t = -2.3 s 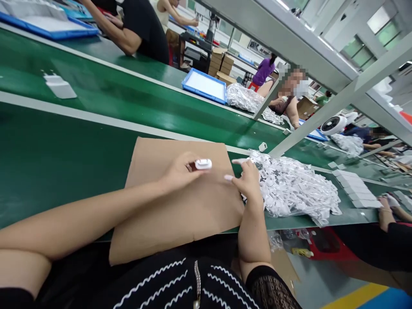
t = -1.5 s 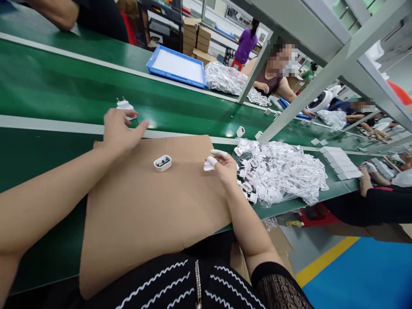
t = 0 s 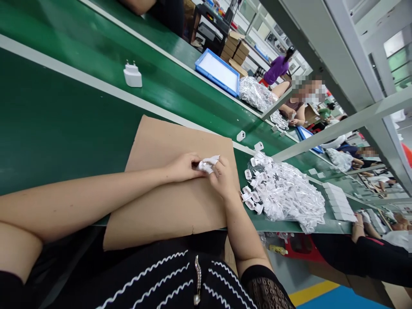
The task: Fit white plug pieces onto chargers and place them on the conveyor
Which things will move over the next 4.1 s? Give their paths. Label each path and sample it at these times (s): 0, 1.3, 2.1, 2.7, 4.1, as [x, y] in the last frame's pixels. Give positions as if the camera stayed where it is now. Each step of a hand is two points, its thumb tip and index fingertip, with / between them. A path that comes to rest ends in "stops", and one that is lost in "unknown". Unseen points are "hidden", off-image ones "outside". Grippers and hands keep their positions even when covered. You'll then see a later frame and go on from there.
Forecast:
white charger body: [202, 167] [196, 163] [207, 167] [208, 168] [136, 67]
white plug piece: [207, 165] [197, 159] [210, 164] [208, 152] [133, 56]
left hand: [209, 174]/[202, 170] [206, 172]/[200, 169] [208, 172]/[208, 165] [209, 163]/[210, 159] [139, 86]/[129, 73]
right hand: [212, 169]/[202, 163] [215, 167]/[207, 167] [243, 199]/[248, 194] [206, 170]/[207, 150] [244, 187]/[247, 182]

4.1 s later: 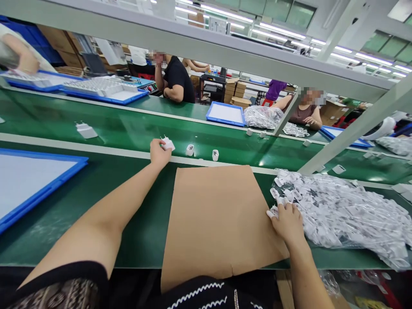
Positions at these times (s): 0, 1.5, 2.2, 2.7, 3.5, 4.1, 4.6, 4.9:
white charger body: [168, 145] [141, 148] [141, 148] [141, 148] hidden hidden hidden hidden
white charger body: [190, 150] [202, 152] [226, 200] [226, 199] [225, 199] [224, 200] [220, 200] [226, 204]
white charger body: [215, 155] [208, 156] [212, 176] stops
white plug piece: [166, 141] [138, 141] [138, 141] hidden hidden hidden hidden hidden
white plug piece: hidden [244, 195] [252, 192] [237, 196] [228, 198] [226, 197] [220, 197] [224, 200]
left hand: [171, 149]/[164, 143] [210, 159]/[210, 154] [230, 203]/[230, 196] [230, 206]/[229, 193] [231, 205]/[228, 201] stops
right hand: [273, 211]/[276, 205] [240, 195]/[237, 188] [245, 189]/[248, 181] [235, 194]/[235, 188] [233, 200]/[223, 194] [235, 201]/[223, 198] [234, 199]/[222, 197] [228, 200]/[232, 176]

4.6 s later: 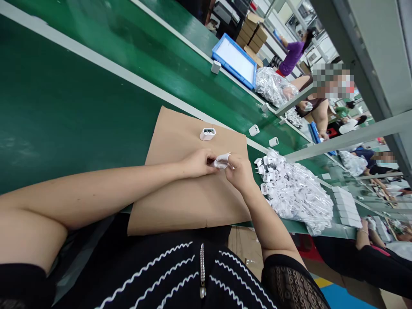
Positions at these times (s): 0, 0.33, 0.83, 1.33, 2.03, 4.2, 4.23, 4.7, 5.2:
white charger body: [218, 164] [236, 178] [201, 97] outside outside outside outside outside hidden
white charger body: [208, 134] [208, 134] [208, 134] [212, 145] [219, 163] hidden hidden [150, 57] [150, 57]
white charger body: [254, 130] [254, 130] [254, 130] [254, 130] [254, 130] [254, 130] [254, 130] [186, 69] [225, 97]
white charger body: [274, 142] [274, 142] [274, 142] [274, 142] [274, 142] [274, 142] [274, 142] [274, 142] [221, 98]
white plug piece: [221, 161] [238, 175] [202, 92] outside outside outside outside outside hidden
white plug piece: hidden hidden [252, 166] [258, 168] [244, 169] hidden hidden [151, 46] [151, 46]
white plug piece: hidden hidden hidden hidden hidden [262, 192] [263, 191] [228, 161] [236, 165]
left hand: [222, 170]/[217, 167] [224, 171]/[220, 166] [197, 102]/[192, 96] unknown
right hand: [227, 166]/[216, 161] [223, 166]/[234, 143] [234, 162]/[236, 156] [239, 159]/[238, 157] [229, 162]/[230, 153] [263, 192]/[259, 188] [263, 190]/[259, 186] [228, 159]/[226, 159] [232, 164]/[231, 156]

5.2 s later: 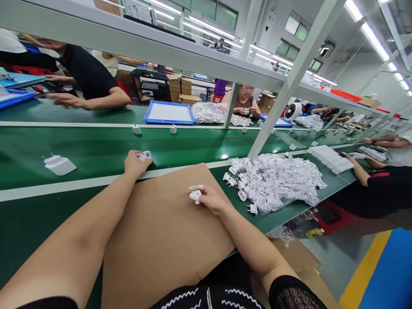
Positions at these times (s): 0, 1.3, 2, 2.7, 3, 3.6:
white charger body: [140, 157] [174, 219] [180, 216] stops
white charger body: [147, 155] [182, 194] stops
white plug piece: [196, 196] [202, 193] [204, 200] [198, 207] stops
left hand: [155, 160]/[142, 156] [177, 233]/[183, 205] [184, 226]/[181, 211] [182, 221]/[183, 211] [182, 221]/[182, 215] [182, 221]/[181, 217]
right hand: [188, 199]/[189, 191] [187, 205]/[189, 192] [182, 211]/[182, 200] [183, 211]/[175, 209] [184, 211]/[178, 209] [188, 212]/[183, 214]

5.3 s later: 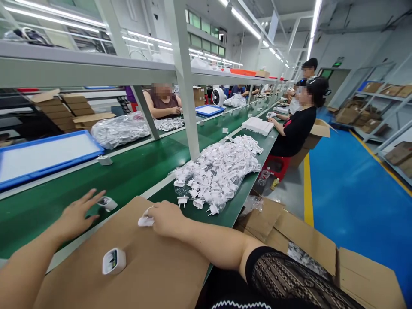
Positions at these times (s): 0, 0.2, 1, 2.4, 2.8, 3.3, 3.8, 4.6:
white charger body: [108, 203] [100, 206] outside outside outside outside hidden hidden
white charger body: hidden hidden [125, 190] [125, 190] [125, 190] [125, 190] [123, 186] outside
white plug piece: [146, 221] [145, 214] [120, 274] [128, 271] [62, 272] [23, 239] outside outside
white plug piece: hidden hidden hidden hidden hidden [151, 213] [144, 232] [121, 256]
left hand: [106, 208]/[114, 194] [111, 204]/[102, 205] [126, 290]/[121, 273] [125, 287]/[124, 270] [71, 281]/[60, 275] [51, 234]/[10, 249] [142, 185]/[129, 185] [129, 287]/[123, 266]
right hand: [153, 225]/[144, 220] [143, 220]/[142, 215] [125, 270]/[112, 275] [132, 273]/[101, 279] [173, 203]/[170, 193] [151, 215]/[146, 210] [145, 237]/[140, 232] [116, 264]/[113, 248]

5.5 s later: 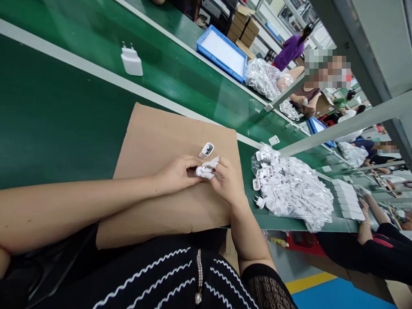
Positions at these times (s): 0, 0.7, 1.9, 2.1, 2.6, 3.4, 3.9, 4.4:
white charger body: [202, 173] [202, 172] [199, 159] [201, 112] [192, 100] [167, 87] stops
white charger body: [274, 140] [274, 140] [274, 140] [274, 140] [274, 140] [257, 121] [213, 177] [205, 176]
white plug piece: [207, 170] [207, 169] [195, 150] [199, 105] [192, 95] [168, 80] stops
white plug piece: hidden hidden hidden hidden [245, 157] [246, 157] [228, 165] [209, 173]
left hand: [207, 177]/[209, 170] [207, 177]/[209, 171] [207, 170]/[206, 160] [210, 123]/[204, 114] [208, 111]/[192, 87] [241, 125]/[237, 117] [210, 181]/[212, 174] [211, 181]/[211, 174]
right hand: [210, 173]/[205, 174] [210, 173]/[207, 173] [250, 157]/[254, 151] [253, 164]/[255, 157] [246, 161]/[245, 157] [246, 153]/[245, 151] [226, 164]/[226, 160] [214, 177]/[205, 176]

